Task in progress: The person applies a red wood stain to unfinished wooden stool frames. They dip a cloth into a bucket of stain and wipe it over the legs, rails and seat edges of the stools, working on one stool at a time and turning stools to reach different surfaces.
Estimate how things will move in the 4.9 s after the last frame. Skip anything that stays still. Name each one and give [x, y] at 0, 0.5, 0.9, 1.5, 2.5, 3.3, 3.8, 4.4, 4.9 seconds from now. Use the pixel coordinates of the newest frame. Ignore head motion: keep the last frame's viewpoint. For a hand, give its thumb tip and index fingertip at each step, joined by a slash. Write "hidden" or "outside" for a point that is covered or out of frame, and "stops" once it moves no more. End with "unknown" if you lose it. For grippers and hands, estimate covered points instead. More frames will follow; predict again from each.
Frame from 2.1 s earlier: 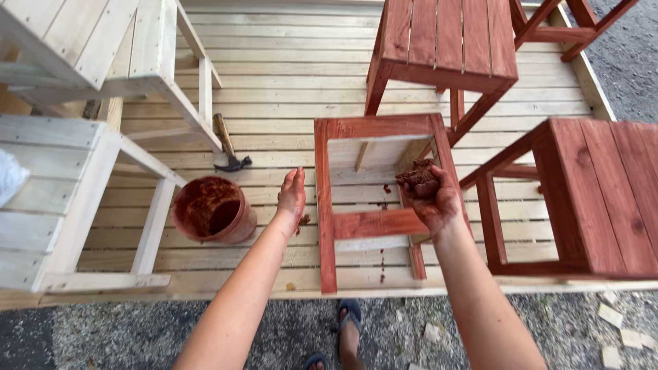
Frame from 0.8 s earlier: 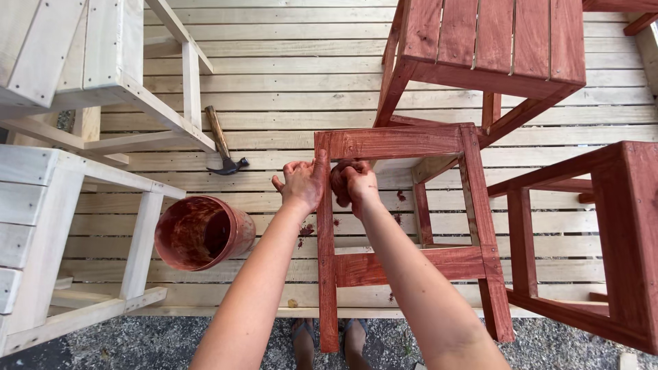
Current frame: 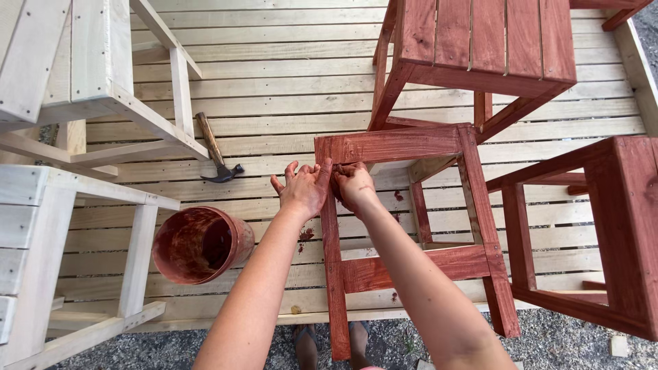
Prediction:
red-stained cloth: [342, 179] [344, 190] [345, 175] [346, 184] [429, 171] [439, 180] [436, 175] [432, 169] [419, 168]
right hand: [336, 169]/[339, 165] [338, 165]/[336, 175] [338, 177]/[341, 171] [346, 167]/[341, 172] [436, 164]/[431, 160] [447, 183]/[440, 176] [451, 163]/[441, 155] [447, 167]/[441, 156] [432, 165]/[424, 161]

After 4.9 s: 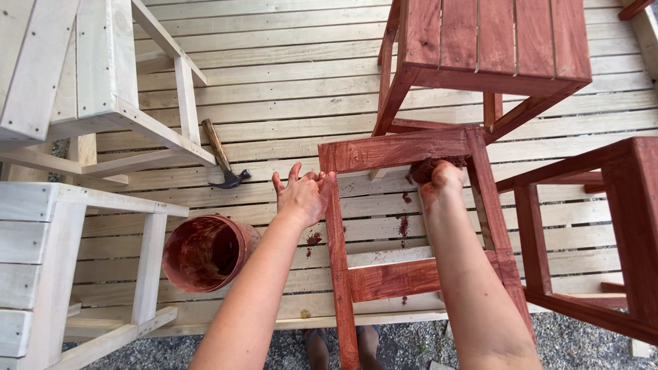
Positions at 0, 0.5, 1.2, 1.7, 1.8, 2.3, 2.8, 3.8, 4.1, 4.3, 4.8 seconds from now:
red-stained cloth: [427, 170] [351, 185] [350, 245] [355, 207] [353, 187] [344, 223] [359, 232] [393, 243] [419, 219] [419, 225] [433, 202]
left hand: [334, 174]/[327, 184] [335, 177]/[327, 179] [335, 179]/[326, 171] [331, 182]/[322, 174] [332, 184]/[321, 175] [334, 183]/[323, 174] [335, 183]/[320, 173] [346, 206]/[346, 176] [387, 212]/[394, 201] [404, 204]/[432, 207] [442, 175]/[439, 182]
right hand: [440, 166]/[432, 161] [347, 185]/[343, 180] [362, 253]/[354, 246] [362, 202]/[357, 198] [352, 182]/[346, 181] [351, 233]/[341, 220] [358, 258]/[353, 258] [417, 249]/[390, 228] [446, 233]/[446, 202] [423, 235]/[433, 203] [499, 186]/[489, 178]

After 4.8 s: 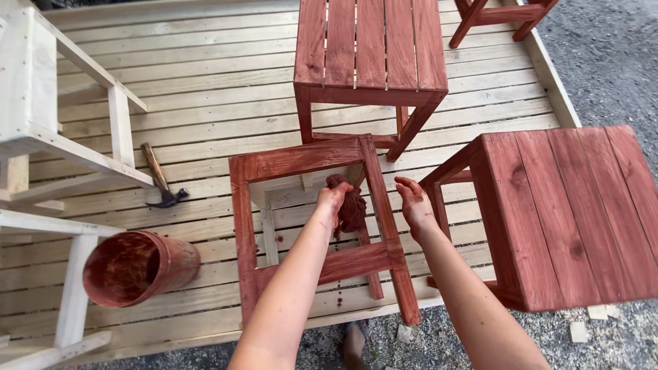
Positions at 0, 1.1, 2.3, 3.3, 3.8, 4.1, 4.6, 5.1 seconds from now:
red-stained cloth: [349, 206] [355, 178] [372, 246] [282, 256] [361, 218] [342, 204] [364, 245] [365, 244]
left hand: [352, 180]/[354, 188] [364, 186]/[364, 177] [360, 249]/[380, 252] [276, 258]/[280, 254] [357, 216]/[369, 197] [341, 197]/[343, 186] [368, 251]/[363, 249] [355, 248]/[352, 251]
right hand: [400, 187]/[395, 181] [383, 168]/[373, 173] [406, 172]/[398, 174] [390, 200]/[384, 196] [391, 202]/[350, 200] [406, 173]/[385, 176] [433, 179]/[414, 180] [432, 180]/[415, 182]

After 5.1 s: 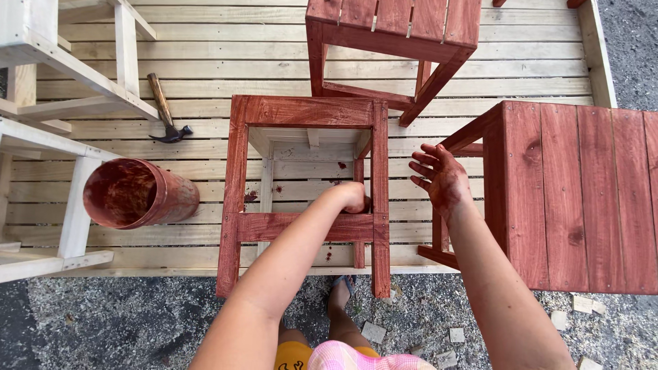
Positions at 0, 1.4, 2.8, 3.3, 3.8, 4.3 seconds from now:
red-stained cloth: [363, 205] [364, 144] [280, 190] [276, 199] [335, 196] [369, 197]
left hand: [352, 207]/[349, 209] [368, 134]/[374, 121] [229, 158]/[236, 155] [234, 166]/[240, 163] [250, 162]/[256, 160] [241, 166]/[248, 163]
right hand: [441, 147]/[423, 147] [381, 127]/[378, 117] [270, 188]/[268, 191] [288, 212]/[276, 198] [355, 211]/[345, 197] [378, 200]/[372, 193]

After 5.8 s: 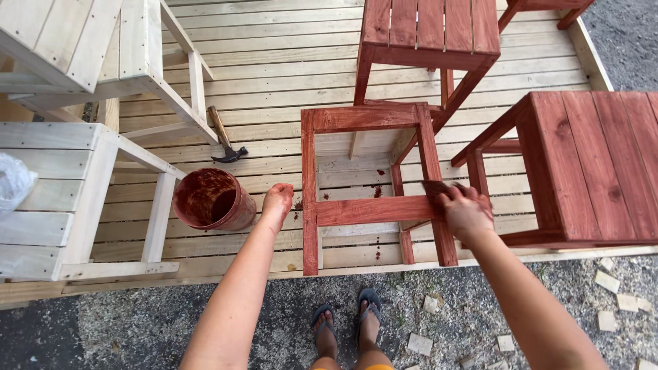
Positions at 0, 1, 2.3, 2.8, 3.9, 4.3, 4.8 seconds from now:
red-stained cloth: [442, 194] [407, 201] [478, 207] [513, 213] [433, 111] [433, 112] [453, 167]
partly stained wooden stool: [371, 178] [367, 184] [354, 180] [376, 189] [388, 176] stops
left hand: [293, 184]/[297, 184] [299, 151]/[325, 168] [393, 138]/[369, 144] [440, 158]/[418, 157] [389, 193]/[373, 180] stops
right hand: [453, 212]/[442, 198] [415, 193]/[418, 174] [492, 194]/[499, 175] [533, 199]/[536, 178] [427, 106]/[436, 95] [421, 121]/[421, 108] [436, 180]/[434, 165]

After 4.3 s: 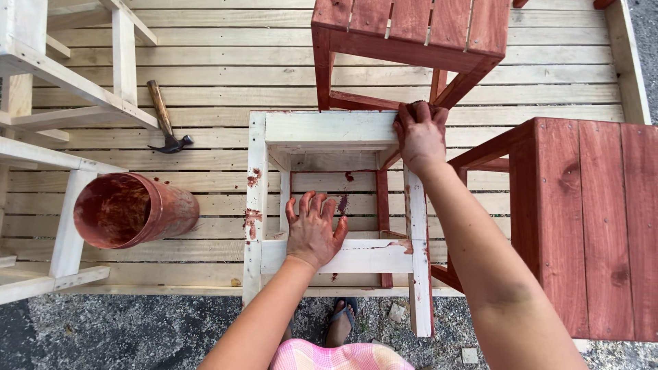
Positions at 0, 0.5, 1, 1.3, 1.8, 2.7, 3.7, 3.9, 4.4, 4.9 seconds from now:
red-stained cloth: [413, 115] [426, 193] [437, 290] [444, 350] [437, 167] [419, 169] [501, 315] [498, 264] [424, 243] [432, 120]
right hand: [396, 125]/[399, 107] [402, 206]/[403, 187] [411, 306]/[412, 285] [441, 332]/[441, 310] [454, 127]/[457, 125] [410, 172]/[419, 173] [516, 287]/[505, 279] [534, 237]/[517, 235] [401, 254]/[412, 238] [435, 107]/[446, 97]

